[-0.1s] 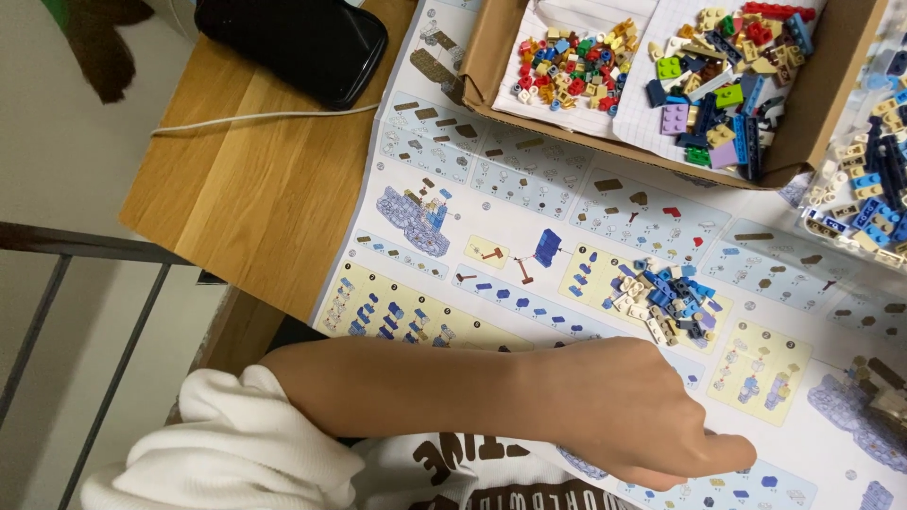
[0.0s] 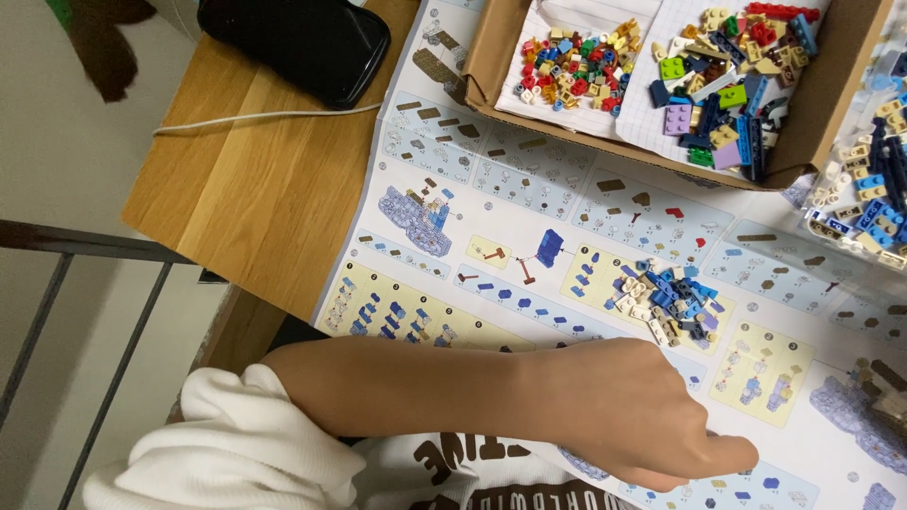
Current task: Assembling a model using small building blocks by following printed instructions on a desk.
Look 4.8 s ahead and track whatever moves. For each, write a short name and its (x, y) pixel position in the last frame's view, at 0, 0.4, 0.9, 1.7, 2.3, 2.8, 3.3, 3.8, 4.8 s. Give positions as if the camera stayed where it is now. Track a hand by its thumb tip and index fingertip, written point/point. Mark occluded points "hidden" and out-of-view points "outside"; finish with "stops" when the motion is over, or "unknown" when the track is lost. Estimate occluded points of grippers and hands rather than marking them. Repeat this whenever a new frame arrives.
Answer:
open cardboard box: (669, 78) (669, 78) (669, 78) (669, 78) (669, 78) (669, 78) (669, 78) (673, 86) (692, 91)
grid paper sheet holding bricks: (719, 85) (719, 85) (719, 85) (719, 85) (719, 85) (719, 85) (719, 85) (719, 85) (765, 99)
left hand: (674, 455)/(697, 443) (678, 456)/(706, 445) (686, 461)/(684, 447) outside/(689, 455) (760, 445)/(731, 407) (728, 119)/(785, 48) (572, 10)/outside (527, 65)/(546, 13) (579, 143)/(580, 142)

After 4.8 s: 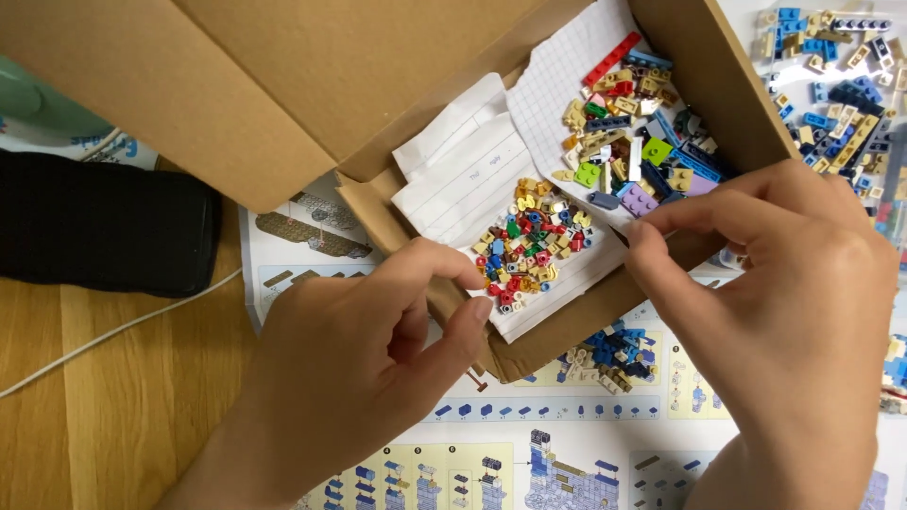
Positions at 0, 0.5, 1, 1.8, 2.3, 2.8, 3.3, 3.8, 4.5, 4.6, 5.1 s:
left hand: (472, 307)/(470, 296) (494, 257)/(496, 267) (513, 250)/(544, 229) (460, 214)/(525, 201) (429, 227)/(446, 287) (458, 216)/(492, 245) (412, 214)/(422, 258) (391, 253)/(398, 294) (385, 234)/(410, 272) (397, 231)/(404, 265) (392, 232)/(426, 248)
right hand: (645, 221)/(648, 217) (663, 209)/(665, 202) (668, 205)/(667, 202) (660, 206)/(662, 199) (657, 208)/(659, 198) (661, 211)/(662, 201) (661, 207)/(663, 204) (662, 209)/(664, 202) (654, 213)/(657, 206) (642, 221)/(648, 204) (634, 229)/(636, 221)

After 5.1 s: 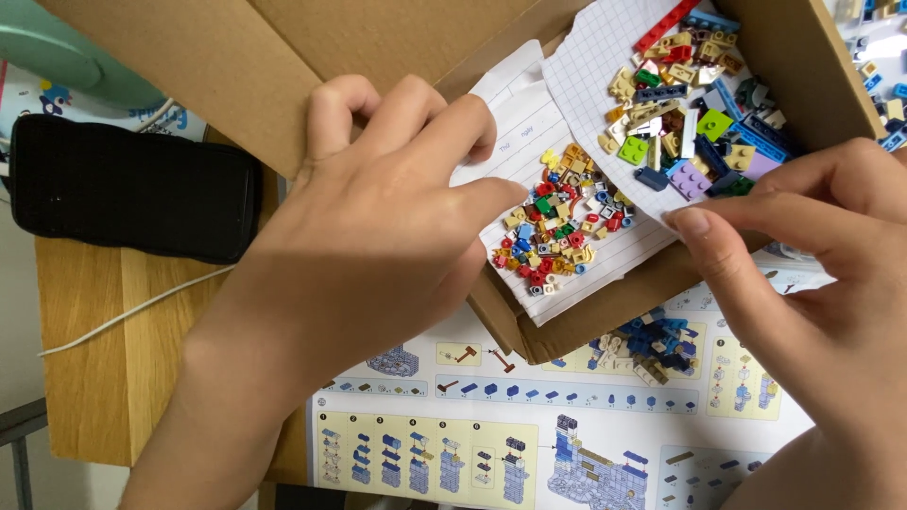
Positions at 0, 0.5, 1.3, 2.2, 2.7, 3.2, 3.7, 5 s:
open cardboard box: (588, 135) (588, 135) (589, 133) (578, 117) (581, 133) (548, 101) (508, 87) (508, 87)
clear plastic case of bricks: (876, 64) (876, 64) (876, 64) (876, 64) (876, 64) (876, 64) (876, 64) outside
left hand: (424, 203)/(457, 221) (430, 219)/(463, 225) (548, 318)/(488, 204) (538, 278)/(513, 207) (563, 352)/(507, 195) (529, 341)/(527, 152) (688, 468)/(717, 333) outside/(593, 499)
right hand: (684, 208)/(686, 200) (668, 261)/(689, 197) (641, 229)/(674, 201) (718, 191)/(710, 179) (722, 192)/(710, 184) outside outside outside

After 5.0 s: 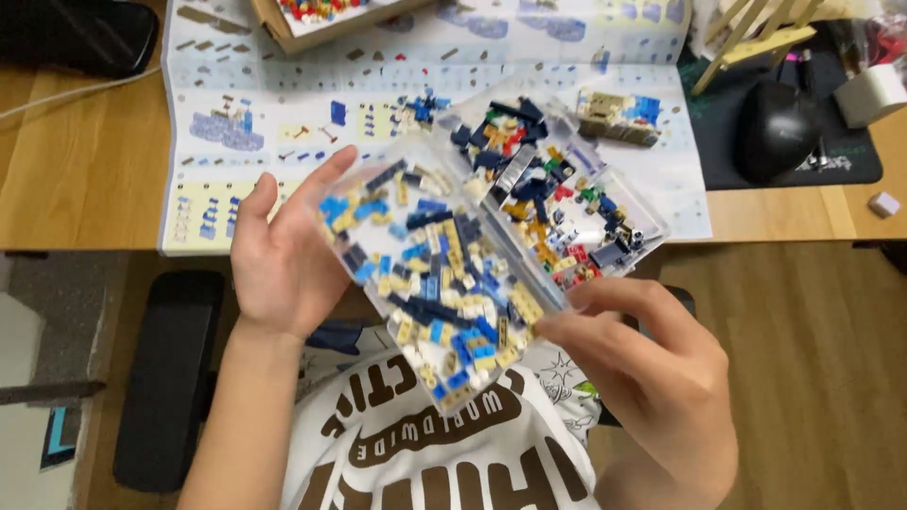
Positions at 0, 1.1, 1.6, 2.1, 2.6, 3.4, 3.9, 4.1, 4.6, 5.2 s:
clear plastic case of bricks: (489, 241) (493, 366) (484, 362) (476, 373) (479, 375) (495, 376) (485, 382) (488, 391) (481, 384) (487, 382)
left hand: (263, 177)/(362, 158) (350, 425)/(367, 330) (362, 388)/(380, 325) (361, 383)/(395, 330) (350, 396)/(384, 335) (363, 409)/(395, 336) (374, 393)/(396, 336) (386, 396)/(409, 343) (368, 394)/(404, 340) (361, 401)/(400, 344)
right hand: (573, 331)/(546, 331) (513, 405)/(501, 404) (522, 394)/(506, 397) (522, 398)/(504, 396) (535, 402)/(522, 393) (541, 379)/(527, 369) (482, 418)/(455, 399) (402, 444)/(393, 393) (458, 417)/(444, 393) (495, 393)/(486, 403)

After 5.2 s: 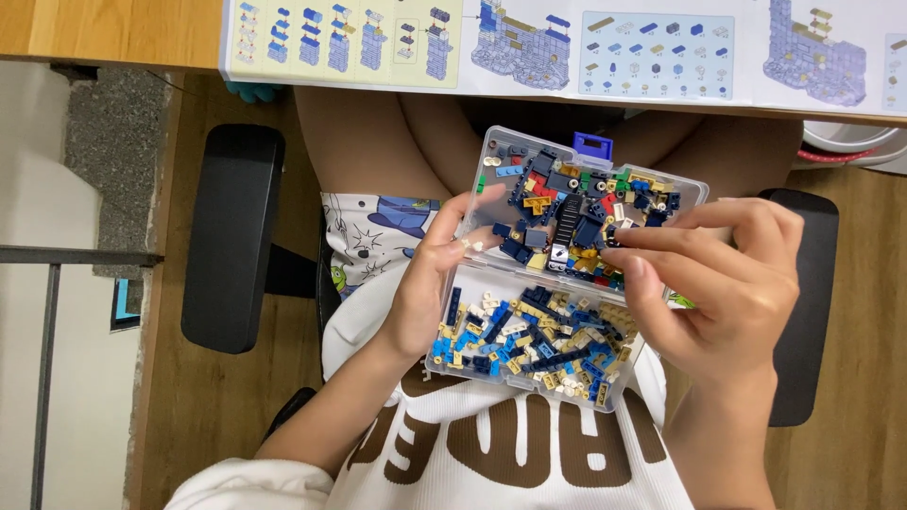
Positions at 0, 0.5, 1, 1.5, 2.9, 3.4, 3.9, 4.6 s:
clear plastic case of bricks: (560, 272) (560, 271) (568, 273) (564, 274) (565, 262) (575, 246) (563, 260) (552, 269)
tiny white brick: hidden hidden (630, 205) (628, 211) (642, 166) (697, 113) (754, 58) outside
left hand: (458, 243)/(501, 191) (445, 242)/(483, 195) (439, 244)/(482, 200) (451, 245)/(477, 189) (493, 202)/(510, 180) (513, 180)/(527, 175) (493, 200)/(509, 187) (479, 211)/(497, 211)
right hand: (633, 244)/(609, 261) (698, 294)/(643, 266) (787, 314)/(707, 275) (642, 192)/(638, 191) (650, 173)/(654, 164) (852, 89)/(773, 152) (734, 61)/(765, 61) outside

